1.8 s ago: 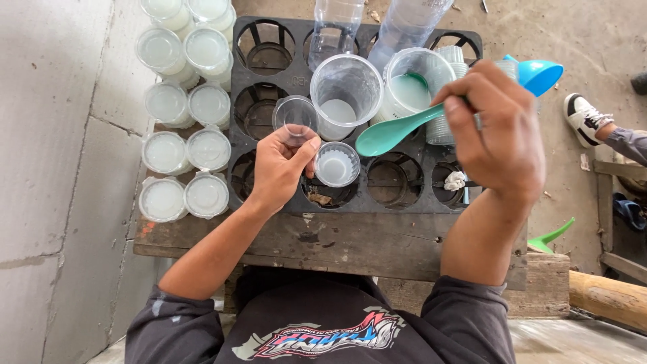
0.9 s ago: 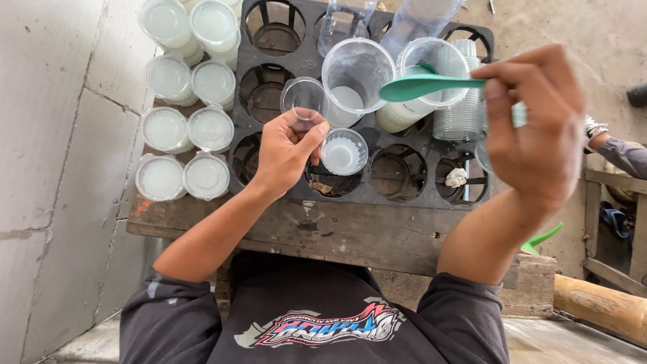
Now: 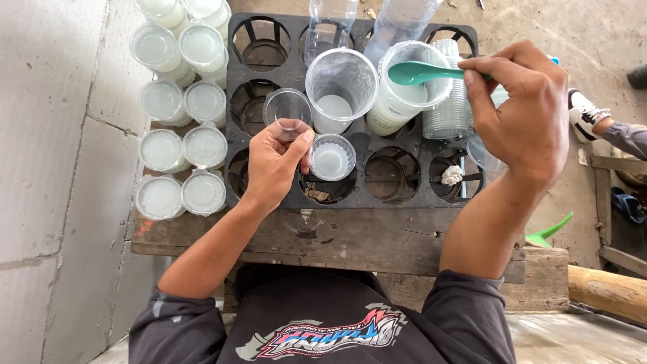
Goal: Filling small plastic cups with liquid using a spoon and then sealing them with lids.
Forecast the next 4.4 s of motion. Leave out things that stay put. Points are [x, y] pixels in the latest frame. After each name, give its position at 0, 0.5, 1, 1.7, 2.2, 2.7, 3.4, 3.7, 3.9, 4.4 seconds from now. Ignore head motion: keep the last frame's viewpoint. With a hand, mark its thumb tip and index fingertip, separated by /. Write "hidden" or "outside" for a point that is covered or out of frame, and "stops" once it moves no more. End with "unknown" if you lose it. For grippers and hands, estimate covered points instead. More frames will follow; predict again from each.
teal plastic spoon: [435, 73] [430, 75] [431, 85] [435, 86] [382, 124] [358, 130] [458, 63] [431, 76] [426, 81] [435, 83]
right hand: [468, 70]/[463, 60] [463, 71]/[454, 65] [468, 72]/[454, 72] [490, 66]/[472, 74] [418, 96]/[408, 100] [386, 113]/[375, 108] [512, 55]/[498, 53] [470, 62]/[463, 61] [460, 65]/[450, 67] [481, 66]/[466, 74]

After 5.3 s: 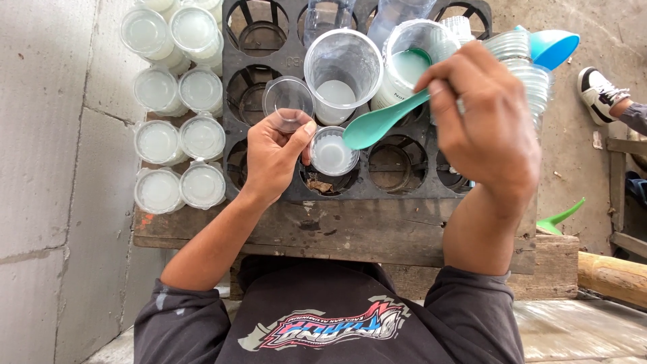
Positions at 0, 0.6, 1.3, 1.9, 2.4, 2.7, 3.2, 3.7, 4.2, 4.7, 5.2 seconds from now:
teal plastic spoon: [392, 114] [391, 99] [442, 62] [445, 65] [442, 76] [391, 113] [364, 125] [468, 41] [452, 55] [433, 67] [449, 62]
right hand: [434, 82]/[423, 85] [441, 73]/[431, 71] [484, 47]/[472, 48] [498, 46]/[480, 54] [503, 49]/[480, 58] [437, 80]/[424, 86] [397, 100]/[382, 100] [539, 33]/[513, 32] [499, 46]/[486, 44] [470, 51]/[460, 53] [508, 43]/[487, 51]

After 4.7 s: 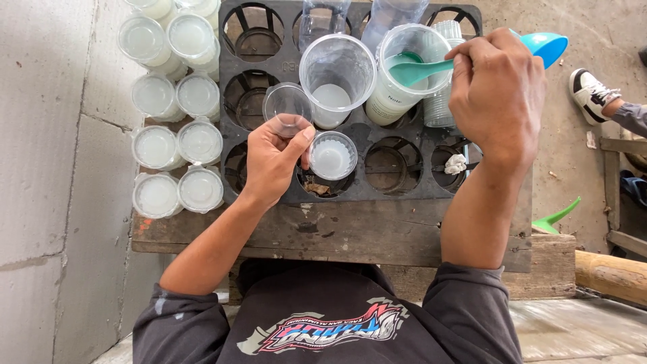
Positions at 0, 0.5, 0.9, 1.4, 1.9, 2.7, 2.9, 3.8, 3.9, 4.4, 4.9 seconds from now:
teal plastic spoon: [427, 69] [442, 64] [418, 84] [359, 127] [405, 86] [461, 56] [443, 60] [446, 61] [453, 58] [398, 105] [356, 131]
right hand: [462, 53]/[452, 56] [499, 45]/[478, 53] [476, 56]/[457, 68] [390, 98]/[383, 101] [452, 61]/[442, 63] [513, 42]/[495, 40] [487, 45]/[476, 45] [503, 42]/[485, 51] [514, 40]/[492, 47] [448, 69]/[432, 80] [386, 103]/[373, 102]

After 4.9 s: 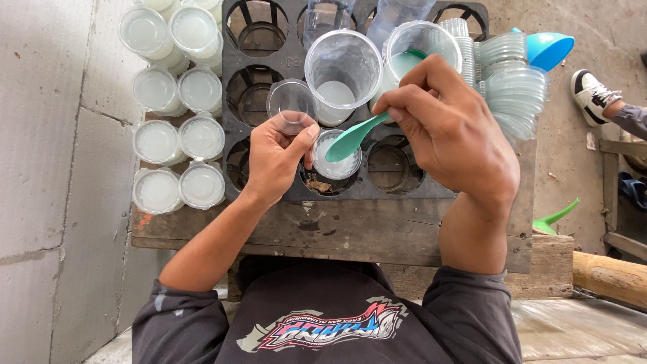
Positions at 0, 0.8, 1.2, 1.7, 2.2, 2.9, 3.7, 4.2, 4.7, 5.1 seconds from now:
teal plastic spoon: [362, 128] [448, 55] [432, 69] [455, 58] [415, 104] [373, 129] [453, 63] [433, 69] [454, 60] [441, 81]
right hand: [393, 101]/[379, 100] [498, 39]/[489, 40] [464, 50]/[454, 54] [514, 39]/[495, 48] [474, 70]/[458, 82] [405, 106]/[398, 106] [497, 47]/[488, 48] [466, 52]/[459, 57] [512, 41]/[492, 52] [503, 54]/[481, 64]

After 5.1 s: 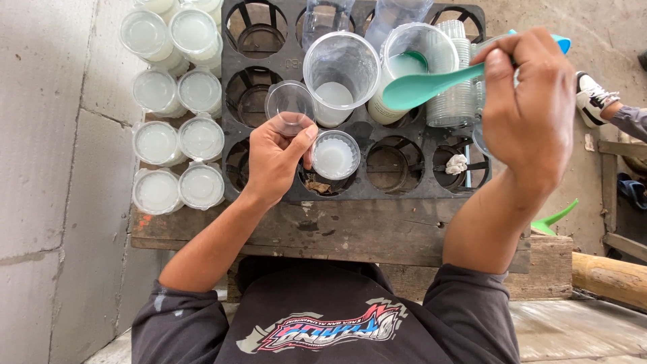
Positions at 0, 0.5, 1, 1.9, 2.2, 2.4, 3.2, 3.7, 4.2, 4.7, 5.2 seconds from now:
teal plastic spoon: [439, 81] [375, 132] [406, 93] [445, 55] [431, 65] [430, 70] [405, 101] [363, 128] [444, 52] [440, 56] [429, 69]
right hand: [500, 54]/[478, 65] [407, 101]/[399, 104] [454, 62]/[445, 65] [491, 38]/[479, 41] [466, 45]/[457, 50] [468, 46]/[456, 55] [458, 64]/[444, 73] [401, 97]/[390, 97] [506, 28]/[488, 35] [486, 38]/[475, 42] [462, 47]/[451, 54]

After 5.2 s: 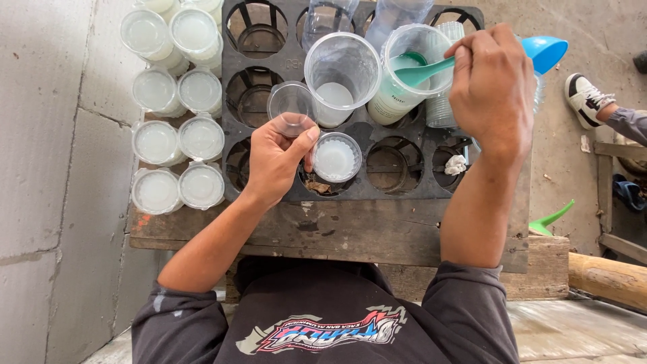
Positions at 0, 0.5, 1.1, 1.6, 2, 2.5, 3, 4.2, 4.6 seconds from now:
teal plastic spoon: [431, 70] [456, 59] [380, 124] [384, 114] [455, 53] [432, 67] [433, 71] [393, 108] [361, 136]
right hand: [463, 48]/[452, 55] [517, 37]/[494, 45] [424, 88]/[414, 92] [426, 82]/[417, 83] [521, 35]/[500, 38] [468, 47]/[458, 51] [470, 47]/[455, 56] [440, 72]/[427, 82] [393, 109]/[382, 110]

